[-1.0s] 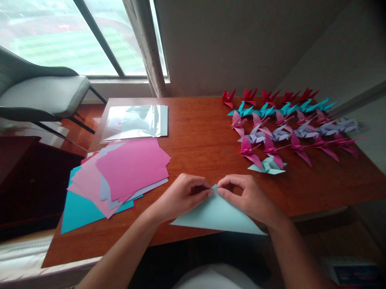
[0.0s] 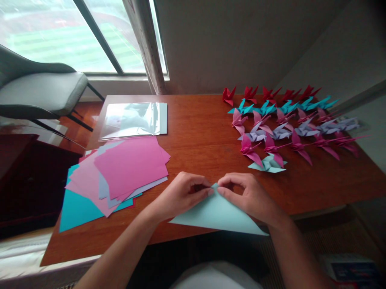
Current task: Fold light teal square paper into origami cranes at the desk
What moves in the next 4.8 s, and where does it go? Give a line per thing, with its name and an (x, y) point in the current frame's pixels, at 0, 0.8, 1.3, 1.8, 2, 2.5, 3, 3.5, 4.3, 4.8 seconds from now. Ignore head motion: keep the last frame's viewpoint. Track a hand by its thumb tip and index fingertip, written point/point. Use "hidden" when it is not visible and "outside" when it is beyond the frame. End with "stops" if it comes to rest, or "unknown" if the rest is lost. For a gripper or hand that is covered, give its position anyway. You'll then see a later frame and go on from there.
light teal square paper: (215, 212) (215, 211) (212, 204) (199, 176) (198, 176) (199, 177) (198, 177) (201, 175) stops
left hand: (213, 192)/(213, 197) (213, 192)/(212, 197) (207, 188)/(207, 194) (209, 194)/(213, 180) (215, 199)/(212, 180) (217, 203)/(211, 181) (220, 208)/(211, 181) (207, 202)/(209, 184) (194, 246)/(208, 188) (196, 243)/(211, 190)
right hand: (218, 190)/(217, 193) (218, 188)/(217, 192) (215, 186)/(213, 189) (204, 163)/(202, 166) (204, 162)/(202, 166) (205, 163)/(204, 167) (206, 172)/(204, 177) (215, 193)/(207, 185) (216, 204)/(206, 186) (222, 211)/(211, 191)

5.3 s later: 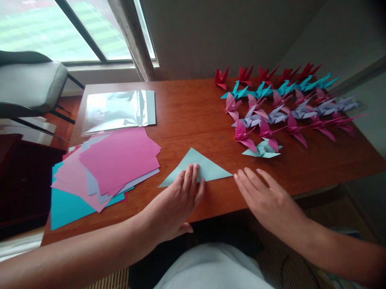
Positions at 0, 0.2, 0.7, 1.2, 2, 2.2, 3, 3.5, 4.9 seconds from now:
light teal square paper: (196, 167) (195, 167) (194, 168) (192, 172) (193, 169) (192, 170) (193, 173) (193, 176) (189, 198)
left hand: (191, 228)/(205, 180) (192, 228)/(205, 180) (191, 230)/(199, 181) (156, 229)/(161, 193) (209, 221)/(198, 185) (202, 216)/(190, 185) (212, 224)/(201, 185) (206, 225)/(200, 195) (167, 199)/(184, 184)
right hand: (251, 195)/(234, 177) (239, 188)/(230, 173) (217, 189)/(206, 174) (218, 187)/(207, 174) (216, 199)/(210, 178) (222, 200)/(220, 177) (201, 174)/(195, 154) (203, 172)/(202, 150) (181, 247)/(182, 229)

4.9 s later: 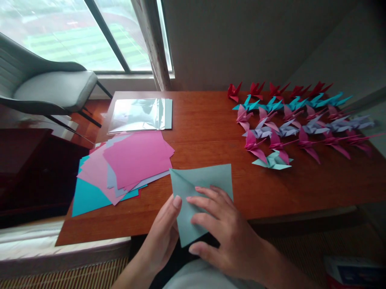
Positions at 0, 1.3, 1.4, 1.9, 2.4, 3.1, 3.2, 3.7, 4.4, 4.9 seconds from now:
light teal square paper: (200, 199) (203, 190) (203, 191) (206, 187) (207, 191) (203, 186) (203, 190) (211, 185) (212, 202) (212, 203)
left hand: (180, 197)/(195, 186) (194, 204)/(194, 183) (190, 199)/(190, 189) (176, 196)/(185, 184) (179, 199)/(187, 193) (194, 218)/(188, 160) (199, 212)/(188, 156) (207, 185)/(204, 191) (215, 185)/(212, 192) (215, 186)/(214, 194)
right hand: (192, 245)/(193, 228) (232, 177)/(234, 177) (231, 178)/(233, 178) (242, 185)/(231, 184) (240, 193)/(234, 190) (239, 189)/(237, 192) (238, 194)/(235, 195) (239, 180)/(236, 164) (215, 185)/(216, 190) (216, 184)/(218, 190)

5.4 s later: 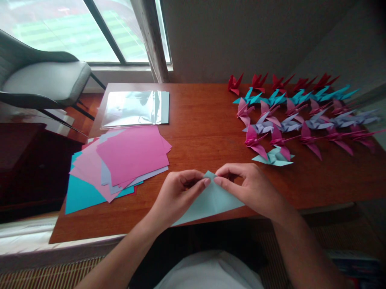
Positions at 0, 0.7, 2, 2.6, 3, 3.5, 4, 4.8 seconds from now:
light teal square paper: (210, 201) (211, 199) (209, 195) (205, 182) (199, 178) stops
left hand: (213, 183)/(212, 191) (212, 182)/(213, 187) (208, 176)/(206, 186) (197, 175)/(199, 164) (220, 205)/(216, 180) (233, 227)/(216, 184) (234, 235)/(219, 186) (234, 228)/(219, 187)
right hand: (215, 179)/(215, 184) (214, 179)/(216, 185) (211, 174)/(210, 178) (209, 164)/(207, 168) (210, 162)/(208, 166) (210, 161)/(209, 166) (209, 159)/(210, 164) (215, 177)/(212, 181)

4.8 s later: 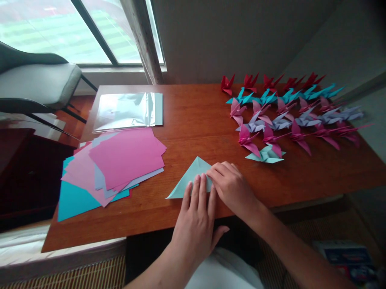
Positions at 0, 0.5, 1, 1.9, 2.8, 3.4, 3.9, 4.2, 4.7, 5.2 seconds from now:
light teal square paper: (197, 177) (198, 178) (198, 178) (198, 178) (198, 180) (200, 178) (198, 180) (199, 179) (202, 182) (211, 186)
left hand: (230, 226)/(215, 186) (218, 228)/(204, 191) (217, 228)/(205, 192) (214, 224)/(205, 191) (176, 232)/(166, 201) (216, 229)/(210, 197) (224, 238)/(219, 201) (226, 242)/(224, 203) (216, 233)/(216, 204) (182, 199)/(171, 179)
right hand: (210, 176)/(207, 181) (212, 176)/(209, 182) (211, 184)/(210, 178) (205, 182)/(204, 185) (208, 184)/(207, 186) (217, 172)/(214, 161) (205, 176)/(205, 160) (208, 169)/(206, 162) (215, 175)/(213, 175) (225, 170)/(228, 169)

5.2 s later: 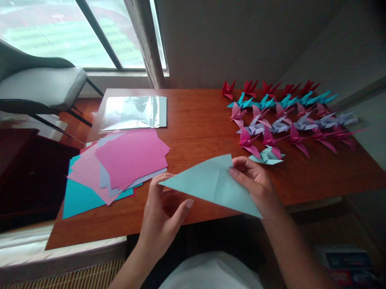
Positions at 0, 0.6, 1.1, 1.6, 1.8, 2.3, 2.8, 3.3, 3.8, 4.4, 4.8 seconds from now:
light teal square paper: (214, 185) (214, 180) (205, 180) (204, 183) (204, 188) (202, 182) (204, 177) (204, 176) (205, 169) (204, 174) (204, 175)
left hand: (186, 197)/(175, 178) (195, 193)/(194, 177) (186, 179)/(183, 186) (186, 181)/(185, 182) (186, 181)/(188, 172) (182, 174)/(177, 158) (190, 194)/(198, 180) (191, 185)/(196, 183) (193, 181)/(190, 185) (191, 176)/(183, 161) (193, 177)/(187, 183)
right hand: (228, 169)/(230, 169) (228, 167)/(228, 166) (227, 174)/(228, 156) (225, 174)/(224, 165) (226, 174)/(222, 172) (224, 190)/(220, 182) (225, 177)/(223, 177) (222, 184)/(217, 175) (222, 179)/(220, 181) (222, 178)/(233, 146) (226, 167)/(223, 165)

